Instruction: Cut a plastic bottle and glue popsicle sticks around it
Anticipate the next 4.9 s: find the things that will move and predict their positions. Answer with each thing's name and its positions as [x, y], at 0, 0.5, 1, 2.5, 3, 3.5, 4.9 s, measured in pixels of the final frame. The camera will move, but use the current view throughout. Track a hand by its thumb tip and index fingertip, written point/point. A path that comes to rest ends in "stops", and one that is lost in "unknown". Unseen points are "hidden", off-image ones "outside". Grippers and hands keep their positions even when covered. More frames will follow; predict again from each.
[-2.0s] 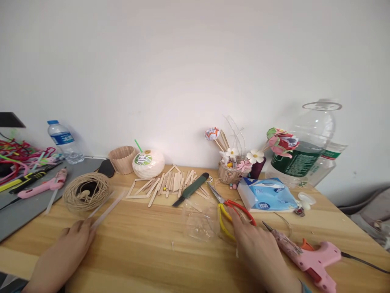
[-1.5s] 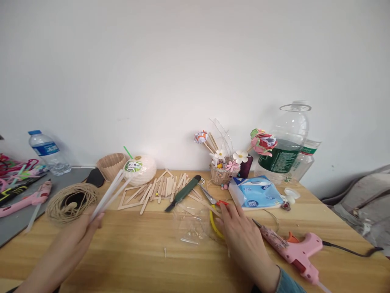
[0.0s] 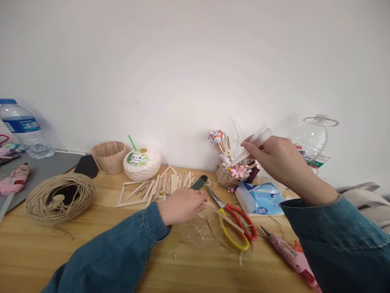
small bunch of translucent glue sticks: [252, 145] [245, 152] [237, 155] stops
clear cut plastic bottle section: [197, 230] [197, 230] [197, 230] [193, 226] [232, 214] [250, 222] [248, 221]
pink hot glue gun: [294, 259] [294, 259] [294, 259] [295, 262] [314, 263] [343, 264] [333, 274]
wooden popsicle stick: [223, 216] [223, 217] [223, 218] [237, 228] stops
left hand: [205, 205]/[205, 205] [204, 205]/[203, 208] [196, 204]/[201, 209] [187, 252]/[194, 197] [243, 224]/[233, 202] [277, 231]/[260, 213] [272, 235]/[247, 211]
right hand: [244, 144]/[256, 161] [242, 150]/[248, 160] [238, 146]/[243, 152] [313, 267]/[287, 247] unknown

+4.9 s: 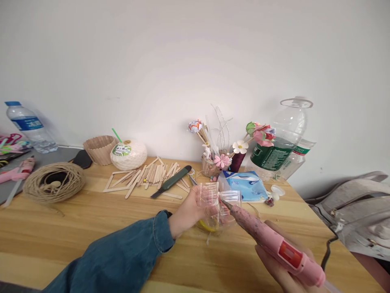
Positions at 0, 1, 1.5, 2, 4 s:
clear cut plastic bottle section: [219, 203] [216, 194] [203, 179] [178, 189] [172, 225]
pink hot glue gun: [277, 246] [276, 264] [277, 245] [277, 235] hidden
wooden popsicle stick: [206, 209] [206, 209] [206, 209] [206, 209] [166, 289]
left hand: [219, 208]/[211, 192] [214, 196]/[209, 184] [195, 177]/[198, 171] [165, 201]/[169, 177] [157, 252]/[178, 205]
right hand: [257, 241]/[238, 215] [257, 253]/[239, 229] unknown

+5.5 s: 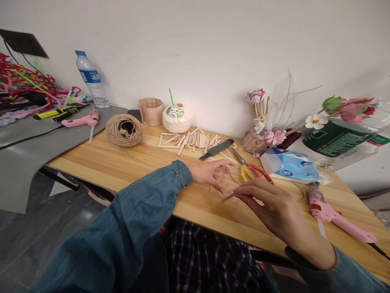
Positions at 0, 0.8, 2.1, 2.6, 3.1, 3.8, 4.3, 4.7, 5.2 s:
clear cut plastic bottle section: [227, 181] [227, 182] [239, 180] [254, 178] [259, 182] [262, 184] [263, 186] [238, 186] [236, 186]
wooden popsicle stick: [230, 196] [228, 195] [242, 182] [266, 179] [266, 181] [269, 185] [264, 184] [233, 193] [232, 194]
left hand: [225, 196]/[238, 167] [224, 197]/[237, 169] [237, 163]/[235, 158] [252, 196]/[241, 157] [249, 194]/[242, 160] [247, 201]/[244, 160] [248, 204]/[242, 161] [229, 194]/[241, 174] [213, 182]/[238, 173]
right hand: [241, 195]/[237, 196] [239, 190]/[236, 192] [254, 189]/[253, 194] [276, 188]/[266, 189] [284, 173]/[272, 190] [287, 174]/[276, 193] [285, 169]/[276, 188] [242, 189]/[237, 196] [254, 190]/[246, 179]

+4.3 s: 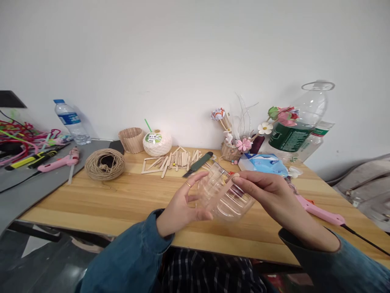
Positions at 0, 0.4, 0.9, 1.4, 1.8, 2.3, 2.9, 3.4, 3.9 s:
clear cut plastic bottle section: [224, 194] [212, 197] [210, 198] [216, 199] [217, 199] [217, 198] [216, 199] [214, 198] [214, 197]
wooden popsicle stick: [221, 193] [209, 206] [208, 207] hidden hidden hidden hidden [211, 203] hidden
left hand: [212, 214]/[208, 174] [205, 207]/[213, 185] [191, 198]/[210, 185] [214, 224]/[217, 197] [210, 213]/[213, 203] [209, 213]/[210, 203] [214, 228]/[216, 202] [211, 211]/[208, 205] [210, 209]/[206, 208]
right hand: [232, 177]/[233, 194] [214, 200]/[213, 208] [225, 198]/[218, 189] [224, 201]/[219, 204] [224, 201]/[221, 204] [223, 200]/[223, 208] [222, 200]/[222, 206] [210, 203]/[212, 206] [211, 203]/[210, 208]

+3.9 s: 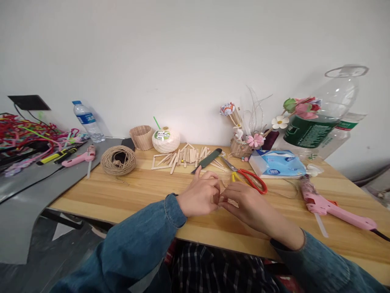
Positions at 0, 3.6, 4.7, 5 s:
pink hot glue gun: [323, 205] [306, 195] [304, 199] [304, 199]
thick bunch of translucent glue sticks: hidden [170, 149] [261, 128] [264, 112]
left hand: [220, 205]/[215, 204] [164, 156]/[165, 155] [283, 127]/[283, 132] [282, 110]/[281, 112]
right hand: [220, 200]/[220, 205] [308, 199]/[304, 191] [310, 207]/[299, 195] [309, 207]/[298, 195]

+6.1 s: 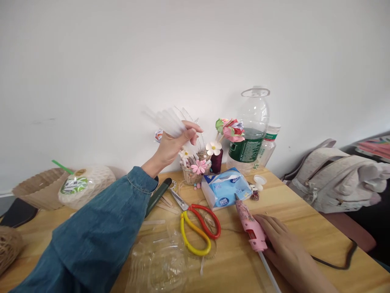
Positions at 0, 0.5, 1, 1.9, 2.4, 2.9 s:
thick bunch of translucent glue sticks: [172, 128] [189, 135] [187, 131] [184, 140] [184, 139] [188, 139]
left hand: [195, 129]/[199, 131] [213, 145]/[214, 149] [206, 137]/[204, 141] [190, 118]/[188, 117] [174, 110]/[180, 110] [180, 117]/[182, 108]

